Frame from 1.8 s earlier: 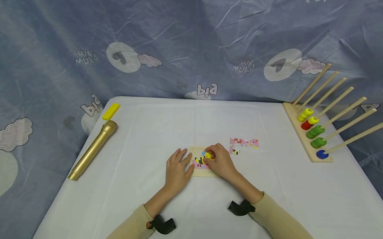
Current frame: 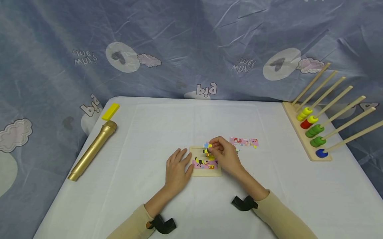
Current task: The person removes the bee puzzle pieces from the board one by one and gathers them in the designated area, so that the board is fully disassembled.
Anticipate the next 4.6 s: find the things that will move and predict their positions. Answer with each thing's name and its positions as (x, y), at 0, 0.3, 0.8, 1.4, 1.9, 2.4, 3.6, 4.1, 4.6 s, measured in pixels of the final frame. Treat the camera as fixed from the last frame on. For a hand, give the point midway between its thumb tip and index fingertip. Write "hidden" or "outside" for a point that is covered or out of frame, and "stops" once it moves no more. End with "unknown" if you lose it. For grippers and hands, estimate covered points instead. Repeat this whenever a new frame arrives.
puzzle piece with blue wing and bee stripes: (207, 149) (215, 147) (244, 146) (244, 150) (244, 150) (243, 151) hidden (243, 151) (243, 151)
right hand: (214, 147) (223, 146) (251, 145) (252, 147) (251, 149) (251, 151) (231, 145) (216, 150) (215, 154)

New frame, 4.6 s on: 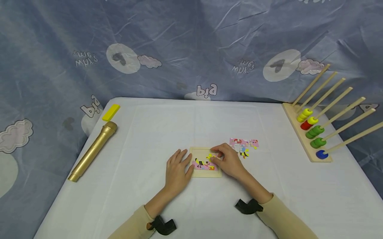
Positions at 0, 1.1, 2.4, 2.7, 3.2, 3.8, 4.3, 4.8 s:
puzzle piece with yellow bee face: (212, 157) (212, 157) (221, 149) (240, 146) (259, 148) (254, 151) stops
right hand: (215, 155) (215, 157) (225, 146) (245, 143) (266, 145) (262, 149) stops

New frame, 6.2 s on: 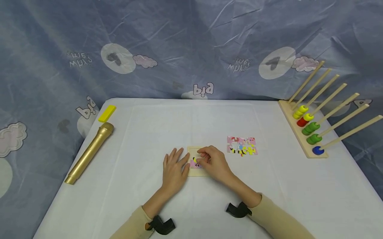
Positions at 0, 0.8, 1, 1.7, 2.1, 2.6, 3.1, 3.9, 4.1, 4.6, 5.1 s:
pink corner puzzle piece with bee tail: (194, 163) (194, 163) (194, 163) (194, 163) (194, 162) (194, 164) (206, 157) (232, 155) (231, 157) stops
right hand: (202, 158) (199, 164) (199, 165) (200, 165) (200, 165) (200, 164) (214, 155) (239, 154) (238, 156) stops

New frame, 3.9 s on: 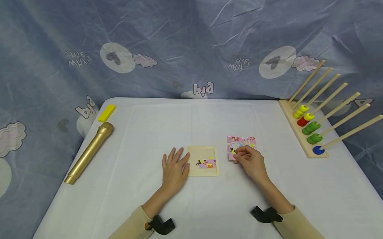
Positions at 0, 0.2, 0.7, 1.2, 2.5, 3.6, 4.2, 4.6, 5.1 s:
pink edge puzzle piece with bee belly and legs: (202, 164) (202, 164) (202, 164) (202, 164) (202, 164) (202, 163) (202, 164) (203, 158) (226, 155)
right hand: (239, 154) (238, 156) (239, 158) (239, 158) (215, 156) (208, 164) (208, 165) (211, 157) (234, 153)

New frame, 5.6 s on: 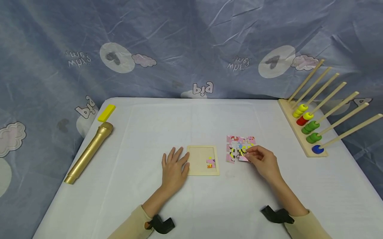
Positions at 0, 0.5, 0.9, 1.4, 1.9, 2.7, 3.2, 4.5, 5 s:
pink corner puzzle piece with orange honey pot: (211, 163) (211, 163) (211, 163) (211, 163) (211, 163) (211, 163) (211, 163) (212, 162) (236, 152)
right hand: (251, 154) (250, 156) (250, 157) (251, 155) (230, 155) (216, 161) (215, 165) (217, 160) (242, 151)

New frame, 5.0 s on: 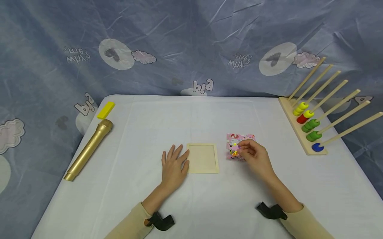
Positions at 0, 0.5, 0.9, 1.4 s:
pink corner puzzle piece with orange honey pot: (236, 150) (256, 152) (254, 155) hidden
right hand: (242, 149) (262, 150) (261, 152) unknown

